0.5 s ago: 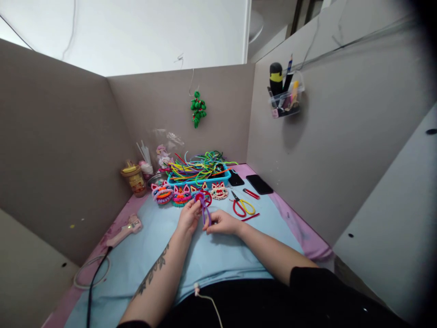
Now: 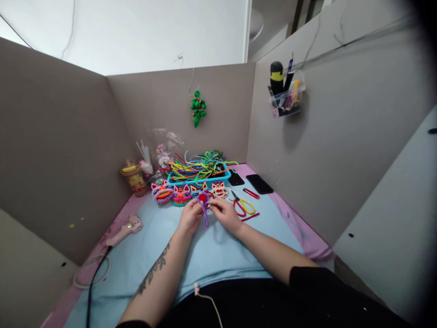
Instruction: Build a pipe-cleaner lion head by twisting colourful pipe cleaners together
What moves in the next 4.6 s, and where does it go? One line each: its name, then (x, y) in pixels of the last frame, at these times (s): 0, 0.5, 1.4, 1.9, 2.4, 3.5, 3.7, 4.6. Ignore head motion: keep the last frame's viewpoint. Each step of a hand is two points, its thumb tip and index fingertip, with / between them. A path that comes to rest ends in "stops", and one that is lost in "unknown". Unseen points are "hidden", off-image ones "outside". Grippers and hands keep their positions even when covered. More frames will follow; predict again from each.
right hand: (211, 207)/(207, 204) (213, 204)/(213, 205) (213, 203)/(213, 207) (213, 203)/(214, 207) (214, 204)/(214, 207) (214, 201)/(215, 205) (214, 201)/(215, 204) (218, 195)/(216, 195)

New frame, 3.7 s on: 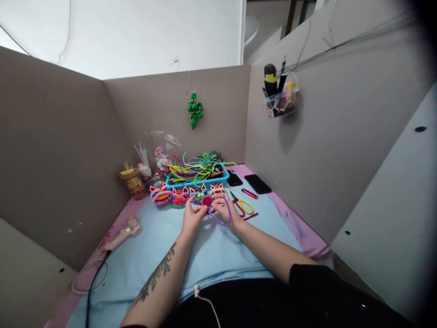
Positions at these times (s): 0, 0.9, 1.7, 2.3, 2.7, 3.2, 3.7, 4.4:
left hand: (208, 206)/(197, 197) (206, 205)/(196, 196) (208, 209)/(198, 195) (205, 207)/(195, 196) (208, 208)/(199, 196) (207, 207)/(200, 195) (206, 207)/(197, 198) (198, 202)/(193, 196)
right hand: (213, 203)/(214, 206) (217, 196)/(215, 196) (212, 205)/(212, 205) stops

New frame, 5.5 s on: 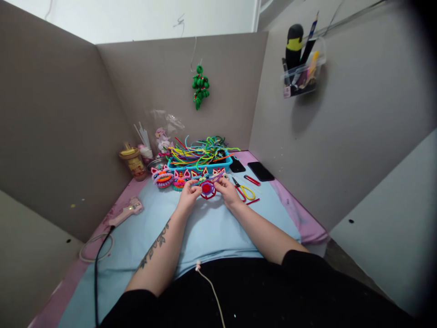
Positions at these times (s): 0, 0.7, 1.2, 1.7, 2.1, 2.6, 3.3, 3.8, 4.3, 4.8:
red and purple pipe-cleaner lion head frame: (208, 190) (212, 184) (204, 189) (209, 183) (206, 186) (207, 185) (203, 184) (204, 187) (203, 188) (195, 186)
right hand: (214, 183)/(214, 184) (217, 180)/(213, 183) (210, 186)/(211, 190) (214, 182)/(215, 184) (211, 184)/(213, 186) (212, 183)/(212, 185) (209, 187)/(209, 187) (219, 179)/(220, 182) (221, 183)/(225, 178) (212, 190)/(210, 185)

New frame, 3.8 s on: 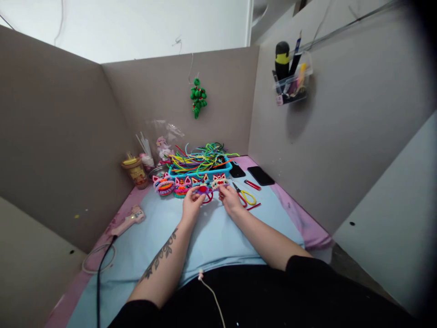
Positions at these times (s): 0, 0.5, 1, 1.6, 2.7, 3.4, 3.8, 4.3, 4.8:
left hand: (206, 194)/(201, 188) (205, 194)/(200, 188) (198, 192)/(193, 188) (196, 192)/(190, 189) (201, 193)/(197, 190) (202, 195)/(197, 188) (199, 196)/(196, 188) (204, 199)/(199, 188) (207, 197)/(201, 187)
right hand: (220, 185)/(221, 188) (222, 189)/(226, 184) (213, 196)/(211, 191) (215, 192)/(211, 188) (219, 189)/(218, 189) (219, 188)/(219, 189) (220, 188)/(219, 189) (220, 185)/(221, 186) (214, 192)/(214, 191)

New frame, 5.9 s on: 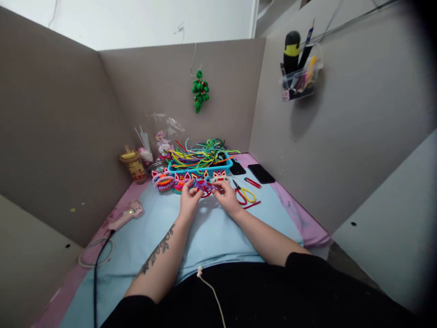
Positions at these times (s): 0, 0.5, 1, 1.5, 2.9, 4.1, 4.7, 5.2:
left hand: (203, 190)/(194, 181) (212, 196)/(203, 183) (209, 195)/(202, 184) (207, 198)/(203, 186) (205, 192)/(203, 184) (201, 190)/(199, 186) (204, 190)/(201, 186) (207, 191)/(205, 186)
right hand: (213, 190)/(212, 186) (214, 190)/(213, 189) (211, 193)/(210, 190) (211, 193)/(209, 191) (210, 194)/(209, 195) (200, 209)/(197, 210) (210, 191)/(208, 192) (211, 193)/(207, 193)

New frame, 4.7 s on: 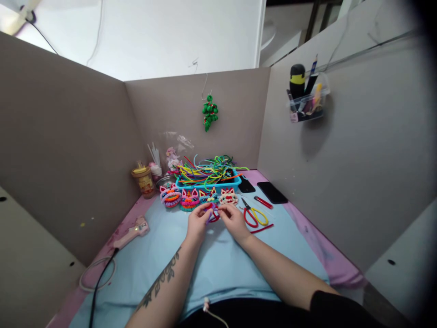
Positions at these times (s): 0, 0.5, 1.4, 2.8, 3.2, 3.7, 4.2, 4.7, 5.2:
red and purple pipe-cleaner lion head frame: (213, 213) (217, 215) (218, 213) (216, 208) (212, 209) (217, 210) (218, 210) (217, 205) (213, 206)
right hand: (220, 211)/(218, 211) (221, 213)/(216, 212) (221, 212)/(220, 210) (215, 218)/(213, 219) (242, 196)/(236, 195) (220, 211)/(219, 209) stops

